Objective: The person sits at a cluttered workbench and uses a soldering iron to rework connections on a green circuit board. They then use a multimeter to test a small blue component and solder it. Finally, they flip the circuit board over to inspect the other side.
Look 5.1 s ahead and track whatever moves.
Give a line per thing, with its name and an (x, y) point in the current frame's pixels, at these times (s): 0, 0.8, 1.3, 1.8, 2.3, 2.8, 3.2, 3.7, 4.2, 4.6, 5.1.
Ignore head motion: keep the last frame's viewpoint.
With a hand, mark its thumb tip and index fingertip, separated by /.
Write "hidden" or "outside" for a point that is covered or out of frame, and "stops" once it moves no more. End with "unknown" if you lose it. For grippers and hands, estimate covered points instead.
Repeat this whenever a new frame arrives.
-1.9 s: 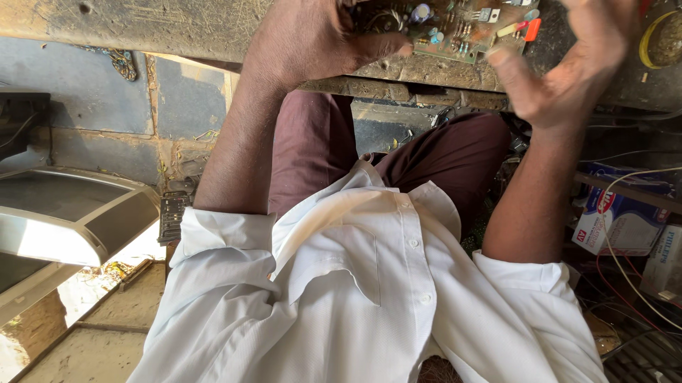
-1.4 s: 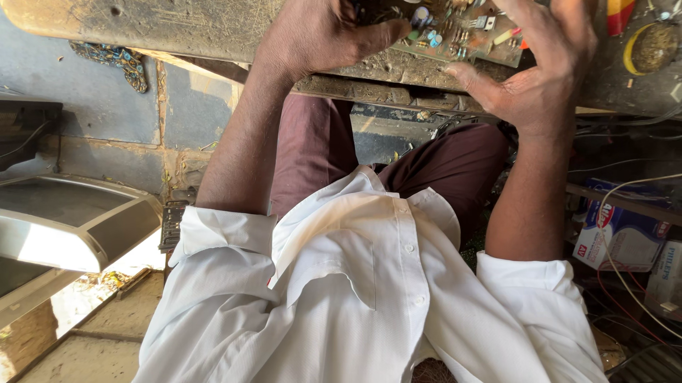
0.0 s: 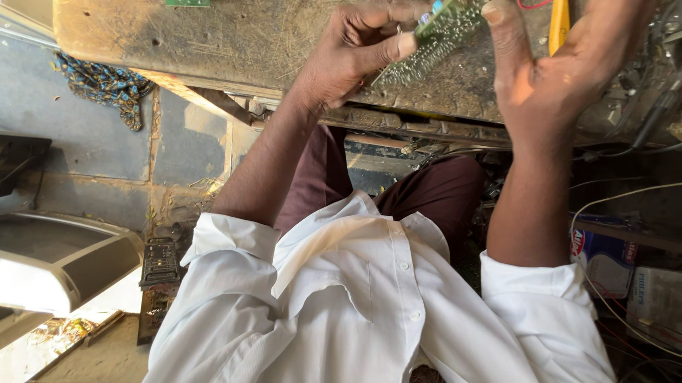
green circuit board: (439, 40) (431, 67) (424, 64) (442, 56) (442, 58) (450, 59) stops
left hand: (406, 47)/(420, 21) (417, 38)/(417, 44) (397, 42)/(392, 45) (419, 43)/(427, 39) (417, 47)/(425, 39) (423, 51)/(434, 38) (426, 60)/(438, 36) (428, 63)/(440, 37) (424, 65)/(435, 39) (425, 65)/(430, 49) (424, 66)/(431, 47)
right hand: (493, 32)/outside (575, 104)/(643, 96) (638, 124)/(652, 119) unknown

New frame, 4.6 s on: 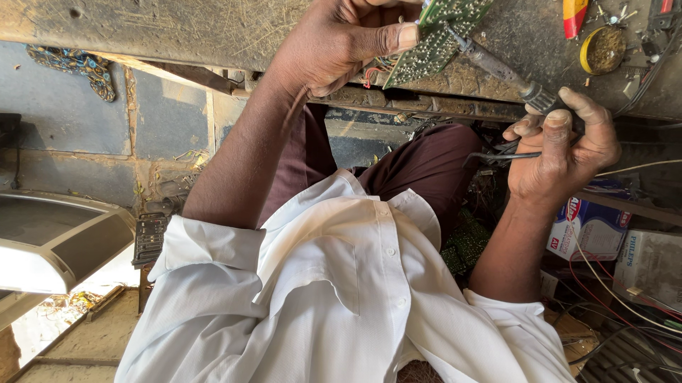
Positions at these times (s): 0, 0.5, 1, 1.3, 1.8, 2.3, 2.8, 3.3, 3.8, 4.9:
green circuit board: (439, 35) (438, 35) (436, 39) (435, 36) (438, 35) (436, 36) (434, 33) (433, 31) (433, 29) (421, 7)
soldering iron: (531, 91) (529, 87) (544, 80) (568, 55) (591, 26) (558, 61) (527, 78) (523, 78) (521, 80) (501, 74)
left hand: (410, 37)/(417, 17) (409, 38)/(417, 15) (409, 40)/(406, 30) (407, 37)/(402, 28) (410, 32)/(389, 38) (407, 31)/(376, 41) (410, 32)/(395, 30) (410, 33)/(417, 12) (407, 31)/(412, 13) (392, 1)/outside
right hand: (558, 112)/(559, 100) (560, 106)/(558, 95) (579, 96)/(582, 82) (611, 68)/(614, 59) (648, 41)/(632, 34) (596, 68)/(594, 62) (557, 86)/(552, 74) (555, 88)/(552, 76) (551, 92)/(551, 80) (535, 90)/(526, 76)

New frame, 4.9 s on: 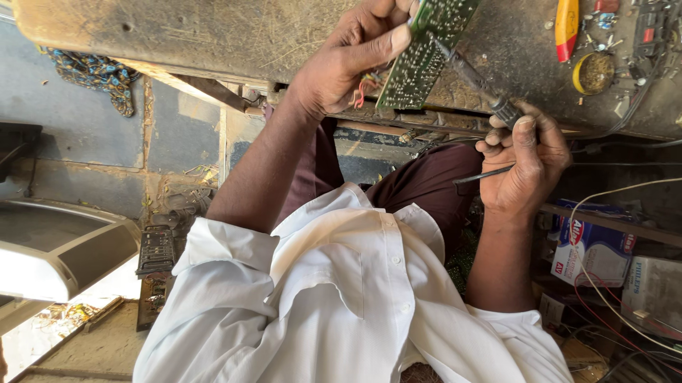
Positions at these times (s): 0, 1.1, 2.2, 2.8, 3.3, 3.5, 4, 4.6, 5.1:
green circuit board: (427, 47) (413, 47) (422, 45) (418, 50) (418, 57) (417, 56) (419, 58) stops
soldering iron: (499, 105) (484, 104) (483, 110) (495, 123) (536, 107) (549, 92) (574, 61) (564, 59) (561, 29)
left hand: (402, 41)/(403, 34) (387, 17)/outside (389, 8)/(430, 5) (390, 22)/(429, 14) (399, 21)/(435, 31) (401, 22)/(436, 38) (405, 25)/(434, 38) (404, 36)/(431, 41) (408, 32)/(437, 37)
right hand: (529, 120)/(521, 108) (515, 122)/(508, 108) (515, 130)/(505, 122) (514, 151)/(524, 134) (567, 131)/(586, 115) (587, 120)/(596, 106) (609, 90)/(607, 80) (605, 87)/(607, 69) (592, 78)/(595, 53)

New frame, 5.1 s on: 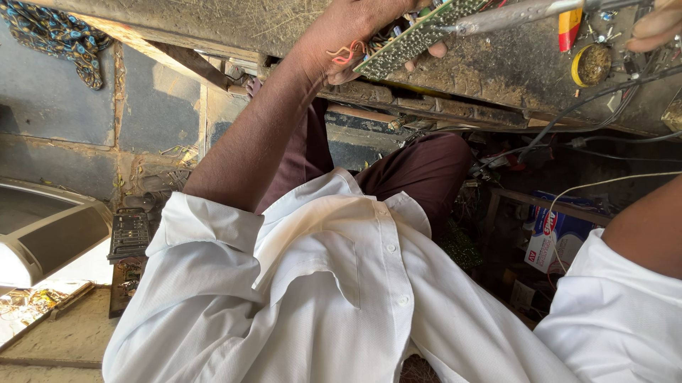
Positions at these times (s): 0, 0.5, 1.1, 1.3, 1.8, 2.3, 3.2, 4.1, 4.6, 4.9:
soldering iron: (570, 6) (590, 7) (571, 53) (542, 82) (554, 65) (597, 5) (581, 27) (534, 99) (541, 105) (533, 106)
left hand: outside/(445, 5) outside outside/(448, 4) outside/(449, 6) outside outside outside/(449, 4) (417, 0)/outside outside/(448, 1) outside/(437, 6)
right hand: (597, 61)/(603, 33) (599, 60)/(609, 25) (600, 95)/(620, 53) (570, 134)/(580, 96) (588, 108)/(602, 68) (626, 55)/(627, 32) (633, 30)/(611, 51) (547, 125)/(576, 114) (570, 130)/(582, 115) (562, 126)/(568, 111)

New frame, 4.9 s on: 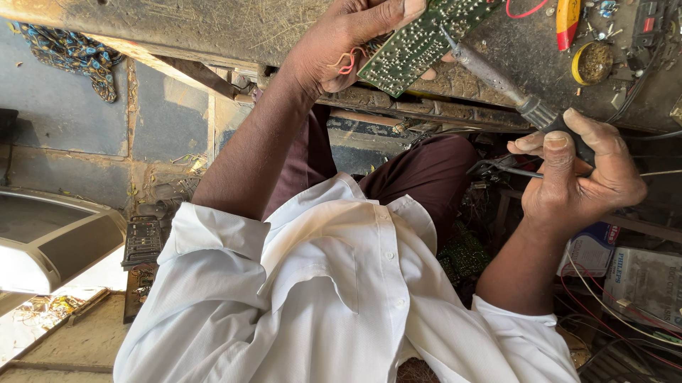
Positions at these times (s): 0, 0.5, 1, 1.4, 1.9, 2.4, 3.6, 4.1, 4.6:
green circuit board: (426, 40) (428, 41) (426, 42) (424, 43) (419, 43) (419, 39) (428, 29) (434, 29) (437, 30)
soldering iron: (530, 107) (517, 106) (498, 106) (493, 107) (490, 109) (490, 106) (502, 97) (507, 101) (512, 103)
left hand: (408, 2)/(431, 12) (404, 7)/(434, 15) (413, 19)/(416, 18) (410, 18)/(396, 32) (410, 18)/(394, 36) (410, 17)/(380, 43) outside/(406, 20) (411, 12)/(390, 33) (408, 12)/(423, 12)
right hand: (559, 126)/(565, 111) (547, 125)/(545, 112) (514, 124)/(518, 111) (509, 127)/(517, 111) (505, 130)/(512, 115) (506, 127)/(512, 113) (516, 120)/(523, 102) (523, 126)/(531, 108) (531, 130)/(537, 111)

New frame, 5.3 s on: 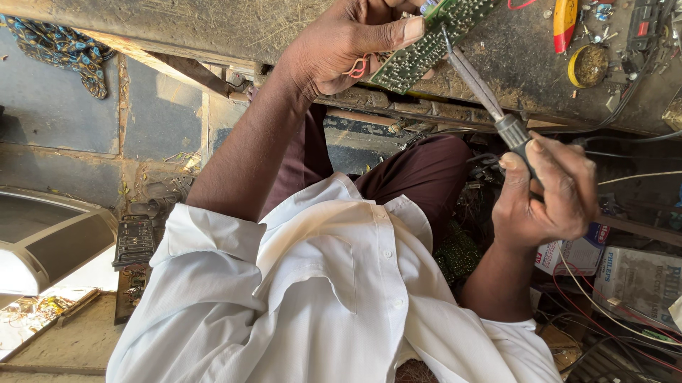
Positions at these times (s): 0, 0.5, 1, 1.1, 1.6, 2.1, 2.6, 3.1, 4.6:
green circuit board: (433, 40) (424, 45) (424, 43) (424, 43) (428, 31) (427, 26) (419, 27) (424, 32) (427, 34)
soldering iron: (504, 121) (482, 132) (482, 131) (480, 131) (483, 119) (486, 116) (480, 118) (484, 120) (499, 122)
left hand: (413, 32)/(426, 17) (411, 40)/(418, 24) (414, 43)/(429, 9) (413, 43)/(429, 7) (405, 34)/(390, 27) outside/(433, 2) (410, 4)/(413, 10) (413, 11)/(415, 15) (414, 1)/(427, 24)
right hand: (506, 151)/(532, 145) (478, 160)/(502, 156) (476, 158)/(498, 154) (474, 158)/(497, 155) (478, 147)/(500, 141) (482, 144)/(505, 137) (476, 144)/(499, 137) (485, 147)/(504, 142) (508, 148)/(527, 139)

